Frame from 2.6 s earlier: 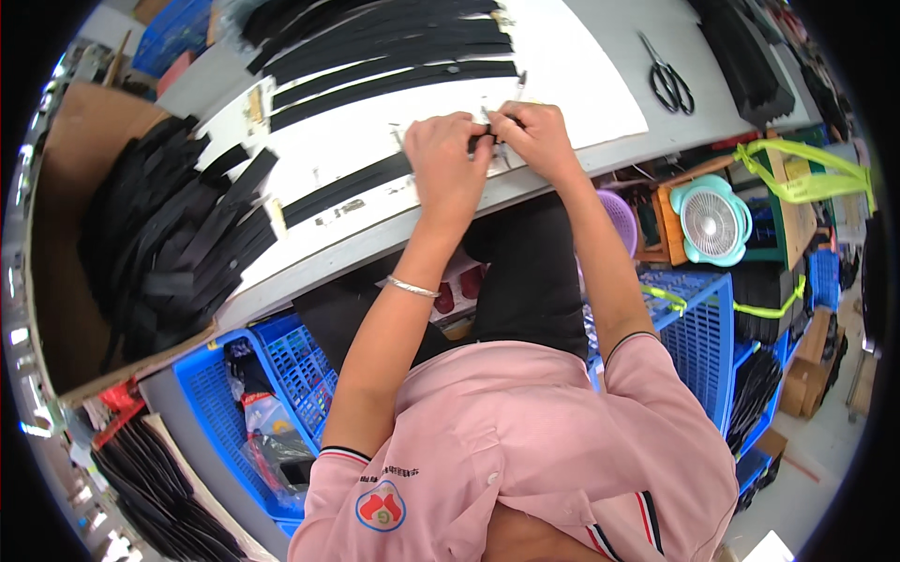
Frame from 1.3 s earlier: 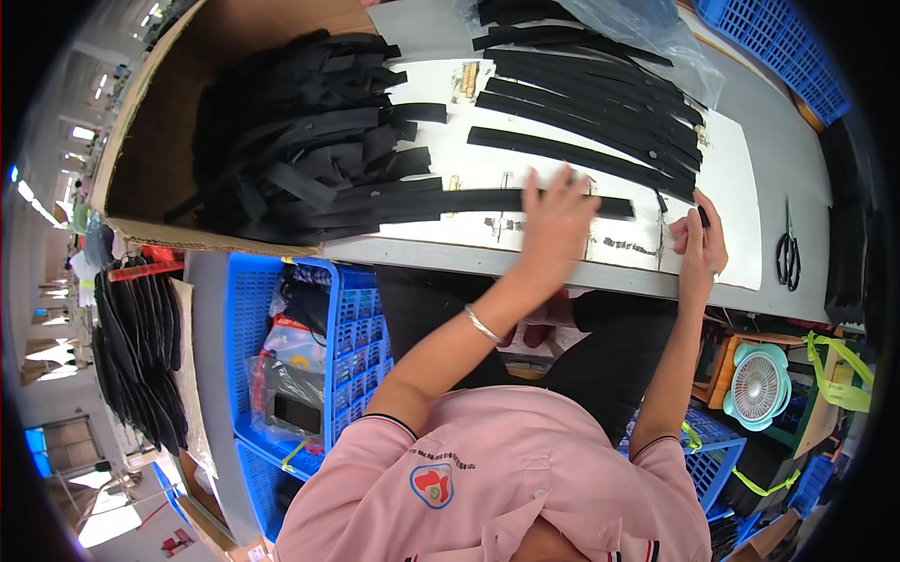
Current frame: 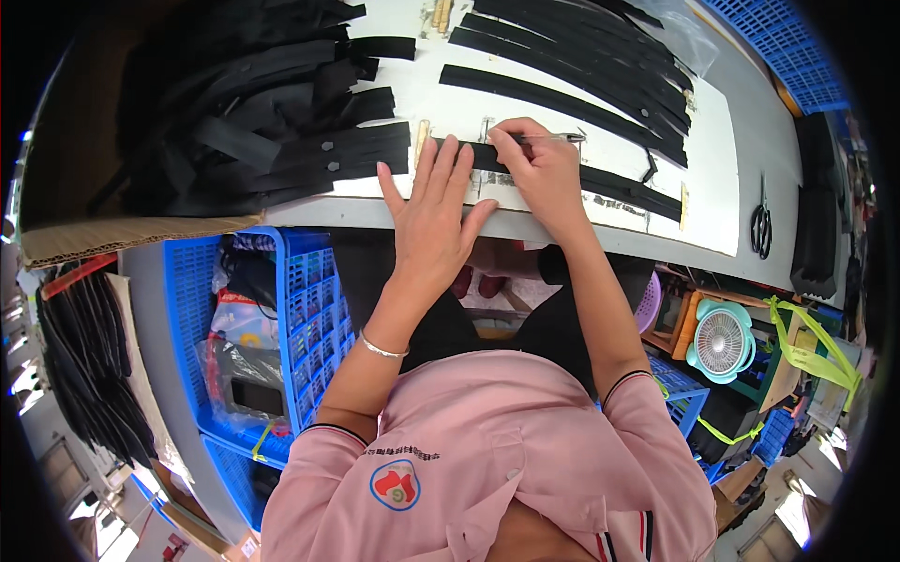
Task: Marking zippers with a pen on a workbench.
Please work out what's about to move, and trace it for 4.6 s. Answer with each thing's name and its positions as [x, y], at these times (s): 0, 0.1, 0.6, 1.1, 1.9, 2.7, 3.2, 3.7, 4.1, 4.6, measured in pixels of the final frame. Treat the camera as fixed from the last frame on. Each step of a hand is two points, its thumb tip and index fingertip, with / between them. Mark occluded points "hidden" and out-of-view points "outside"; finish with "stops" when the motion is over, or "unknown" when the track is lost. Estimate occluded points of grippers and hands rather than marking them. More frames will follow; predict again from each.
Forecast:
clear marking pen: [548, 138] [538, 136] [532, 140] [573, 148] [615, 161] [694, 200] [679, 190] [677, 195] [696, 194] hidden
black zipper: [579, 177] [574, 176] [571, 176] [555, 174] [562, 175] [555, 171] [552, 172] [552, 170] [555, 164] [555, 164]
left hand: [488, 205]/[464, 152] [488, 205]/[464, 152] [488, 205]/[463, 154] [485, 206]/[463, 154] [565, 221]/[562, 177] [554, 219]/[555, 178] [629, 200]/[634, 191] [629, 200]/[632, 191] [624, 188]/[627, 168] [492, 187]/[496, 166]
right hand: [499, 135]/[495, 134] [490, 136]/[489, 136] [486, 146]/[488, 150] [523, 154]/[516, 159] [581, 151]/[579, 156] [655, 181]/[642, 185] [653, 175]/[643, 178] [650, 182]/[643, 185] [670, 186]/[657, 189] [672, 176]/[659, 184]

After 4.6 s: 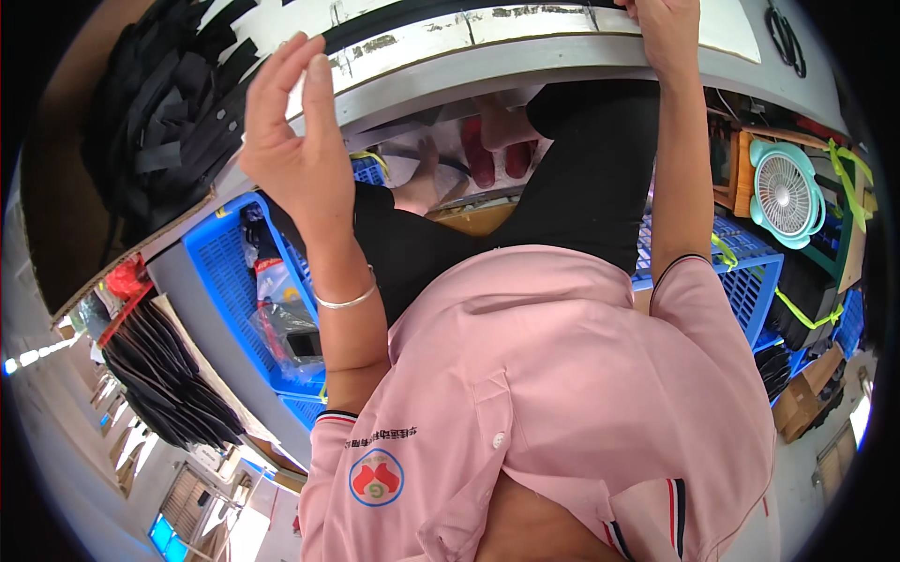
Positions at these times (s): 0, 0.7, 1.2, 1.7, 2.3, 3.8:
left hand: [319, 63]/[314, 42] [291, 114]/[287, 101] [305, 105]/[302, 92] [308, 99]/[305, 87] [309, 100]/[305, 85] [394, 120]/[374, 131]

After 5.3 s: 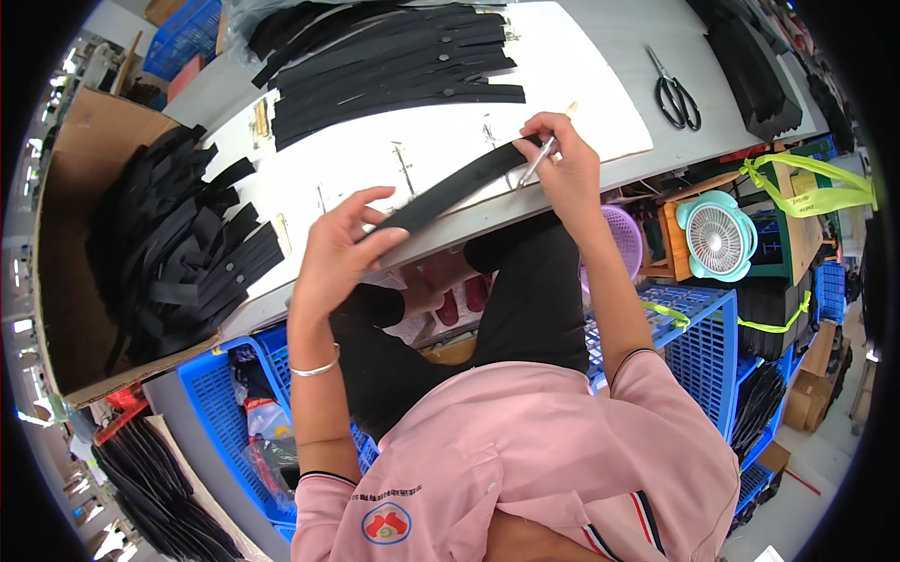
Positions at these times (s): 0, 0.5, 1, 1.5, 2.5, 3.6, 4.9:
clear marking pen: [537, 162] [542, 195] [564, 188] [562, 156] [361, 187] [453, 147] [462, 152]
black zipper: [450, 191] [418, 182] [408, 190] stops
left hand: [401, 235]/[395, 200] [367, 221]/[362, 197] [374, 252]/[340, 215] [363, 257]/[320, 226] [368, 251]/[326, 224] [364, 256]/[320, 226] [424, 237]/[398, 198]
right hand: [513, 150]/[524, 134] [524, 168]/[529, 146] [545, 163]/[542, 145] [512, 134]/[490, 127] [331, 202]/[336, 200] [411, 157]/[414, 164] [426, 172]/[431, 180]

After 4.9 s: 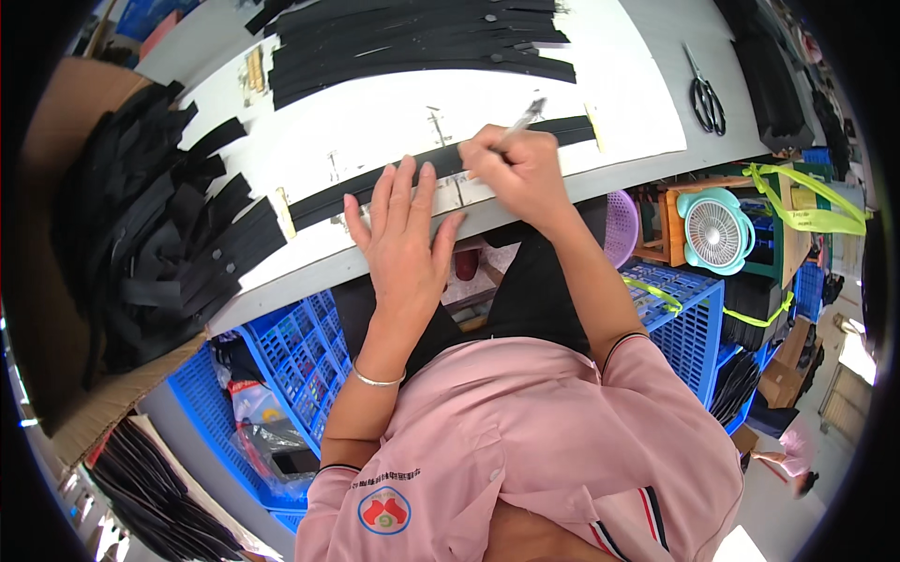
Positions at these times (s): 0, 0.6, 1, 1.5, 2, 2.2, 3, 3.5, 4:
clear marking pen: [515, 128] [589, 106] [573, 111] [575, 109] [613, 119] [620, 113] [540, 104] [547, 151] [552, 198]
black zipper: [443, 162] [431, 167] [431, 164] [423, 163] [417, 101] [440, 86] stops
black zipper: hidden hidden hidden hidden hidden hidden hidden [364, 175] [477, 143]
left hand: [455, 217]/[429, 171] [524, 160]/[518, 138] [527, 146]/[523, 132] [521, 145]/[517, 128] [510, 129]/[490, 85] [455, 144]/[439, 104] [235, 213]/[226, 198] [449, 157]/[449, 126] [443, 189]/[439, 141]
right hand: [471, 146]/[472, 154] [549, 106]/[541, 112] [538, 108]/[539, 115] [539, 121]/[540, 127] [573, 112]/[563, 119] [574, 107]/[566, 113] [526, 99]/[524, 104] [505, 116]/[507, 106] [535, 175]/[551, 141]

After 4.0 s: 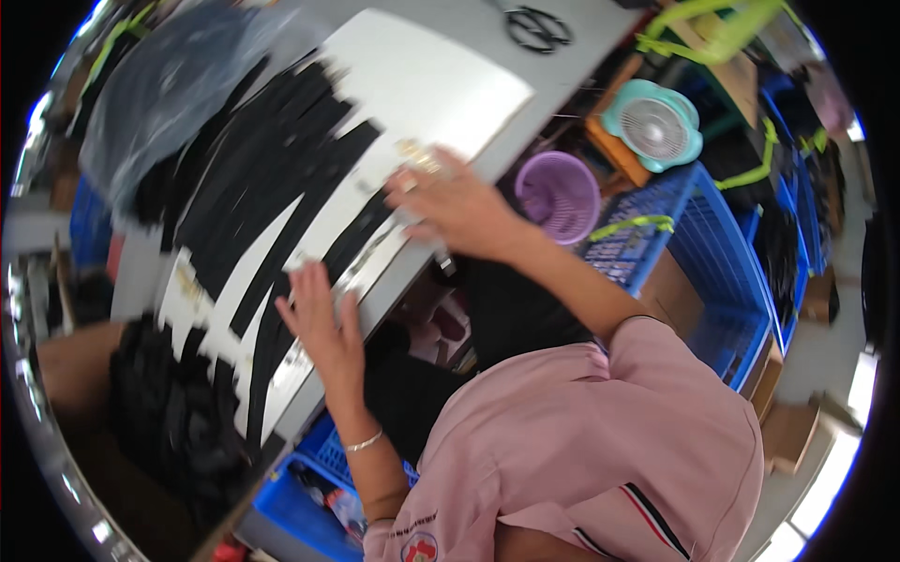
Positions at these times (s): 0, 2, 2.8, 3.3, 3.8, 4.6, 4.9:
clear marking pen: [433, 242] [443, 220] [294, 292] [297, 302] [306, 284] [348, 234] [351, 237]
black zipper: [345, 246] [330, 271] [327, 277] stops
black zipper: [264, 365] [240, 365] stops
left hand: [349, 294]/[320, 263] [330, 343]/[284, 330] [332, 345]/[278, 342] [331, 345]/[280, 342] [332, 346]/[279, 342] [368, 311]/[324, 288] [366, 311]/[326, 290]
right hand: [409, 232]/[396, 199] [383, 213]/[362, 203] [280, 324]/[285, 313] [286, 334]/[296, 326] [290, 317]/[296, 318] [322, 257]/[328, 250] [324, 263]/[334, 261]

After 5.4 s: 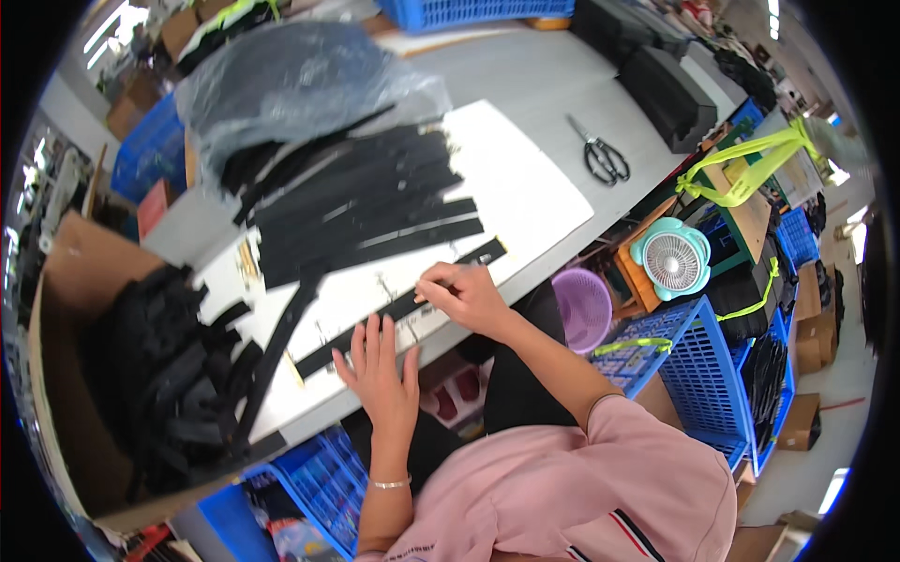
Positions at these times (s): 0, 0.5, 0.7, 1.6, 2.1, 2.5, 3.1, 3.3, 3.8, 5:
clear marking pen: [439, 287] [495, 228] [504, 220] [487, 238] [488, 236] [516, 239] [439, 212] [451, 216] [504, 310] [425, 299]
black zipper: [401, 305] [399, 308] [388, 312] [389, 316] [388, 316] [407, 302] [365, 235] [361, 237] [367, 242] [367, 242]
black zipper: [274, 351] [274, 351] [274, 351] [274, 351] [274, 351] [274, 351] [313, 362] [358, 337] [381, 327] [376, 324]
left hand: [413, 351]/[388, 321] [427, 337]/[404, 308] [461, 280]/[454, 269] unknown
right hand: [423, 285]/[423, 289] [468, 238]/[463, 249] [471, 232]/[467, 242] [463, 244]/[465, 244] [464, 253]/[468, 259] [475, 244]/[469, 242] [413, 223]/[427, 193] [428, 218]/[439, 201] [484, 298]/[484, 278] [375, 311]/[366, 303]

